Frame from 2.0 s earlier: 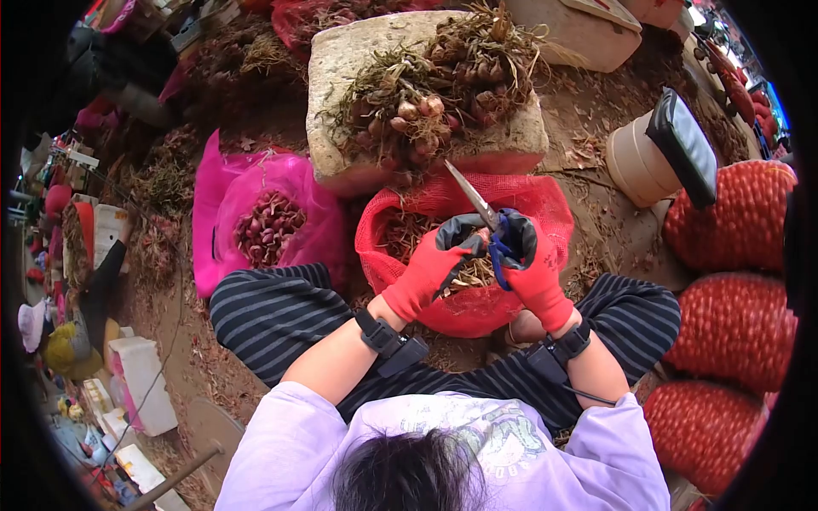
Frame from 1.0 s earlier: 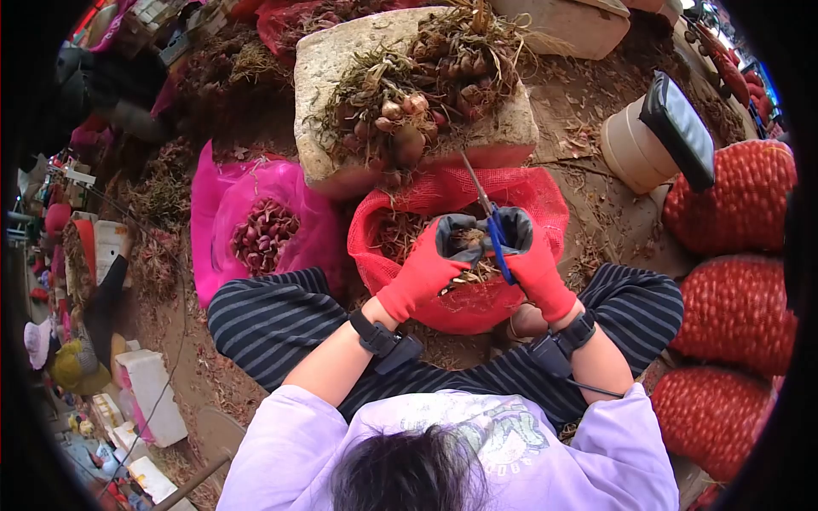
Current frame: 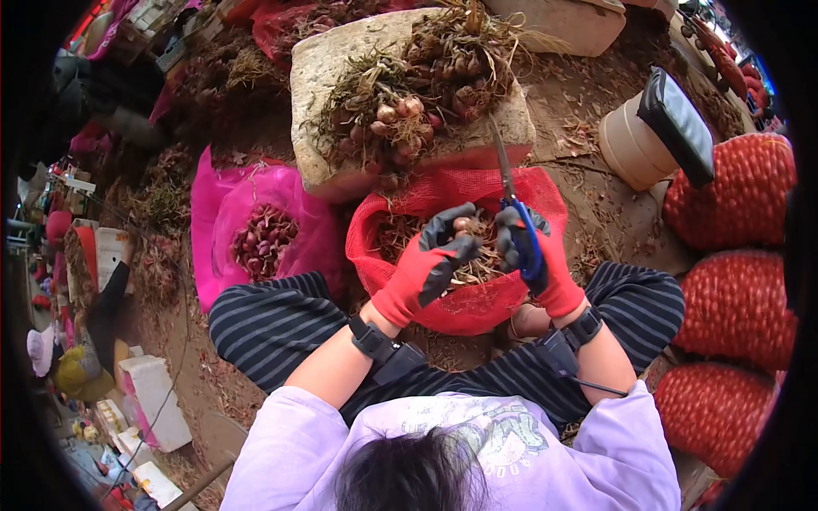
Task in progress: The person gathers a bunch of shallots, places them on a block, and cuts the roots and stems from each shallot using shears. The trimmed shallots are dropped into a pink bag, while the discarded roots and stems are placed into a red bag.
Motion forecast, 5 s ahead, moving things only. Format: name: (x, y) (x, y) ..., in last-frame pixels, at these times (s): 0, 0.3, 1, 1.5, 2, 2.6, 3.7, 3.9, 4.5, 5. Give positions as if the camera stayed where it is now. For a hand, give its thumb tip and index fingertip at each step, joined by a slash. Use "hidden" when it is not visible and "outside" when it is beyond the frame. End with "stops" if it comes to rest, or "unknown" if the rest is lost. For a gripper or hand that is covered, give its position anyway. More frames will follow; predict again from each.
blue-handled shears: (510, 199) (504, 214) (484, 241) (497, 245) (492, 248) (523, 212) (530, 210) (536, 212) (541, 210) (544, 217)
small shallot cluster: (463, 227) (426, 201) (445, 211) (452, 218) (442, 210) (475, 239) (485, 248) (490, 251) (497, 245) (494, 243)
left hand: (466, 239)/(471, 213) (421, 207)/(427, 183) (433, 215)/(444, 197) (439, 223)/(450, 194) (433, 217)/(438, 188) (474, 252)/(477, 223) (484, 250)/(490, 241) (479, 239)/(498, 243) (495, 274)/(501, 248) (491, 257)/(485, 243)
right hand: (511, 222)/(502, 218) (501, 251)/(499, 237) (479, 286)/(499, 244) (495, 280)/(499, 263) (493, 276)/(508, 248) (496, 245)/(496, 229) (506, 242)/(504, 233) (507, 242)/(504, 232) (519, 238)/(515, 234) (512, 248)/(508, 245)

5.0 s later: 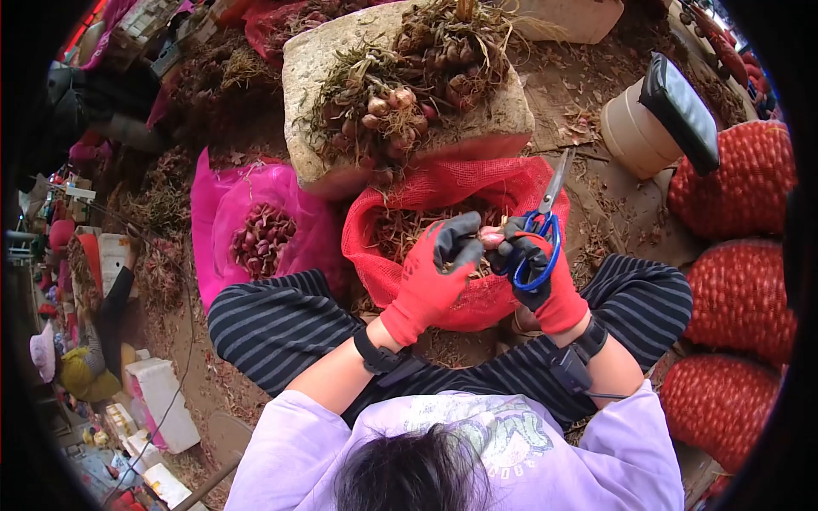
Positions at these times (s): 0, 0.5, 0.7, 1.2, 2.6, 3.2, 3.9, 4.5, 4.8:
blue-handled shears: (544, 208) (546, 206) (560, 198) (515, 222) hidden (504, 235) (504, 239) (505, 241) (512, 228)
small shallot cluster: (492, 236) (493, 242) (504, 229) (491, 249) (420, 209) (434, 225) (423, 211) (424, 214) (446, 229)
left hand: (488, 252)/(482, 237) (485, 266)/(481, 256) (476, 262)/(480, 258) (478, 240)/(491, 234) (401, 198)/(420, 201) (419, 208)/(429, 219) (398, 199)/(420, 203) (430, 223)/(429, 215) (443, 219)/(443, 232)
right hand: (512, 241)/(507, 239) (513, 235)/(510, 232) (518, 229)/(518, 226) (496, 251)/(488, 257) unknown

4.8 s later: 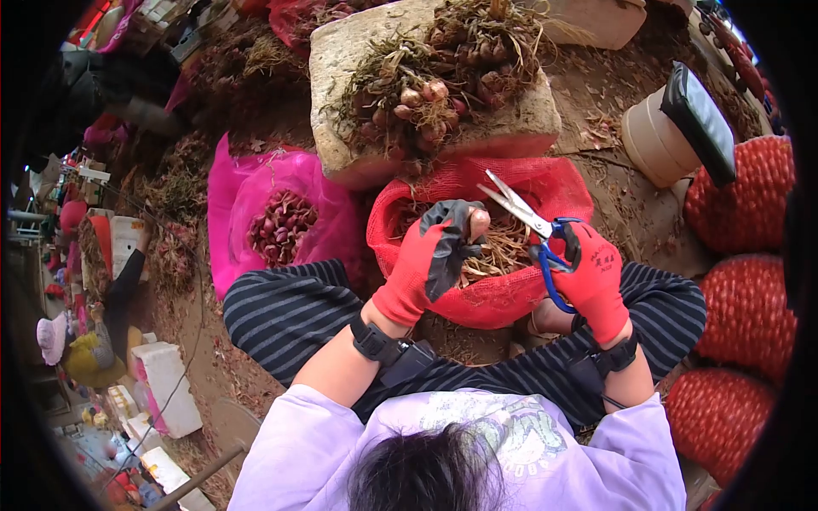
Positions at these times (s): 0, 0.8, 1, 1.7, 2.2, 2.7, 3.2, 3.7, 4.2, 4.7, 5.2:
blue-handled shears: (541, 226) (543, 233) (549, 233) (552, 226) (532, 239) (550, 228) (553, 217) (527, 238) (549, 216) (528, 243) (553, 209)
small shallot cluster: (478, 222) (505, 245) (511, 251) (508, 241) (505, 251) (503, 240) (509, 251) (499, 248) (506, 242) (501, 247) (496, 228)
left hand: (476, 213)/(475, 226) (504, 238)/(508, 220) (507, 244)/(517, 236) (499, 235)/(506, 226) (500, 241)/(510, 240) (500, 234)/(512, 233) (507, 242)/(518, 250) (497, 247)/(502, 236) (503, 244)/(505, 225) (502, 243)/(505, 234) (488, 229)/(495, 212)
right hand: (542, 254)/(559, 234) (518, 264)/(522, 247) (521, 265)/(525, 255) (520, 255)/(522, 246) (518, 264)/(523, 244) (523, 248)/(529, 228) (529, 248)/(534, 227) (523, 255)/(530, 232) (531, 242)/(532, 226) (524, 253)/(533, 235) (522, 238)/(529, 217)

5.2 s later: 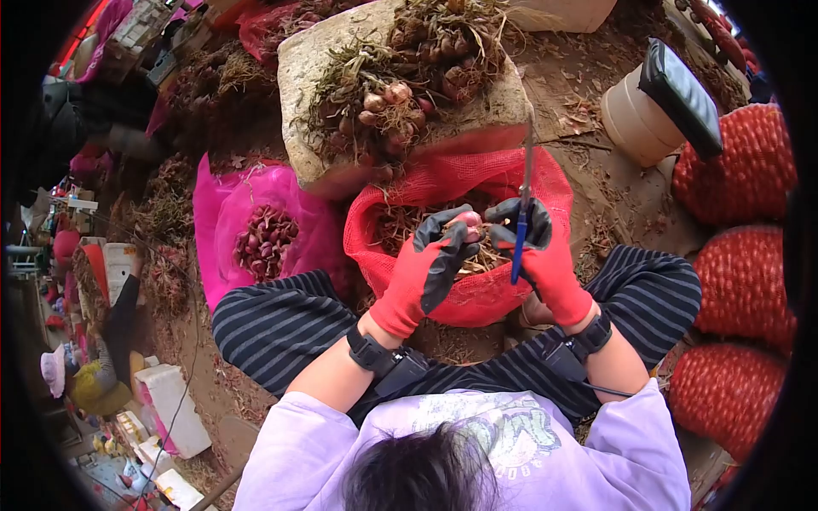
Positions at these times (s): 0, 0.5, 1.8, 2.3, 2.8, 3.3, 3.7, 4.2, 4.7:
blue-handled shears: (525, 202) (534, 199) (524, 210) (512, 212) (541, 194) (516, 203) (519, 189) (496, 226) (501, 226)
small shallot cluster: (468, 226) (474, 233) (469, 229) (473, 240) (491, 228) (483, 238) (459, 215) (416, 189) (421, 198)
left hand: (460, 229)/(466, 210) (475, 236)/(478, 210) (474, 243)/(473, 213) (485, 256)/(479, 214) (493, 248)/(491, 215) (489, 262)/(486, 217) (449, 215)/(467, 190) (394, 194)/(406, 168) (403, 199)/(417, 177)
right hand: (495, 235)/(501, 213) (506, 236)/(510, 213) (497, 240)/(503, 214) (489, 244)/(491, 218) (510, 233)/(509, 214) (494, 249)/(485, 246) (501, 233)/(508, 210) (504, 261)/(520, 222) (510, 262)/(528, 223)

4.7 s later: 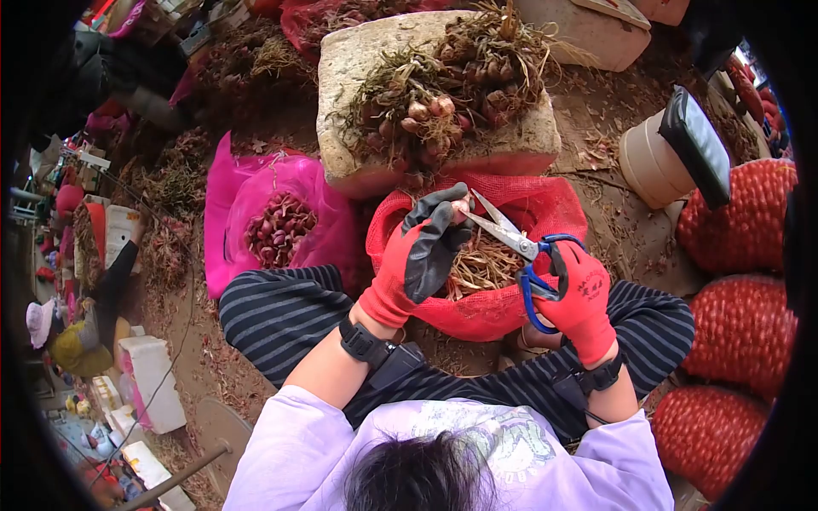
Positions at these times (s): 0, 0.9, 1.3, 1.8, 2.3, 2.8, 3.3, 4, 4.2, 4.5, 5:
blue-handled shears: (525, 247) (561, 230) (552, 238) (549, 242) (533, 245) (551, 239) (540, 240) (540, 241) (547, 242) (561, 239) (532, 242)
small shallot cluster: (459, 210) (491, 230) (503, 245) (491, 235) (505, 245) (493, 236) (504, 246) (502, 240) (506, 243) (499, 241) (504, 247)
left hand: (443, 208)/(456, 189) (489, 246)/(485, 207) (504, 264)/(499, 228) (495, 251)/(486, 215) (503, 264)/(499, 231) (493, 249)/(485, 220) (506, 264)/(503, 237) (503, 259)/(495, 226) (505, 261)/(501, 230) (501, 257)/(497, 229) (501, 261)/(503, 233)
right hand: (529, 282)/(550, 248) (524, 259)/(531, 235) (522, 255)/(533, 236) (516, 267)/(525, 248) (519, 261)/(534, 242) stops

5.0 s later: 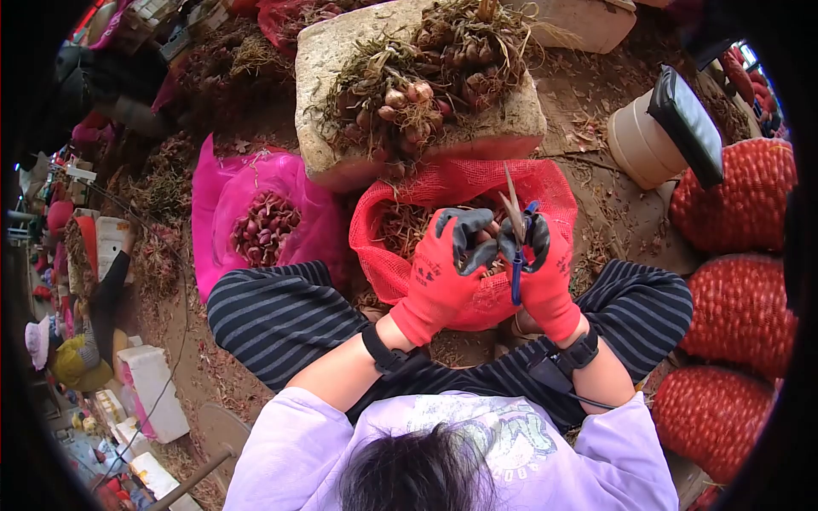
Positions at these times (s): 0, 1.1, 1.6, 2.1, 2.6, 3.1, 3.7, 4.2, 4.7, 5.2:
blue-handled shears: (519, 226) (526, 224) (538, 210) (560, 199) (537, 205) (508, 219) (526, 223) (522, 228) (520, 229) (529, 224)
small shallot cluster: (489, 233) (490, 233) (484, 224) (514, 223) (500, 241) (484, 241) (493, 240) (435, 197) (442, 202) (450, 209)
left hand: (486, 247)/(486, 218) (491, 249)/(489, 220) (472, 226)/(478, 205) (489, 246)/(487, 209) (477, 235)/(479, 217) (471, 226)/(485, 237) (478, 232)/(499, 234) (419, 194)/(433, 179) (426, 196)/(439, 181) (438, 202)/(453, 194)
right hand: (504, 244)/(517, 227) (508, 243)/(517, 230) (513, 239)/(514, 227) (526, 224)/(516, 212) (508, 267)/(506, 264) (482, 255)/(499, 228) (499, 251)/(504, 217) (525, 261)/(544, 225) (523, 261)/(543, 227) (529, 257)/(550, 224)

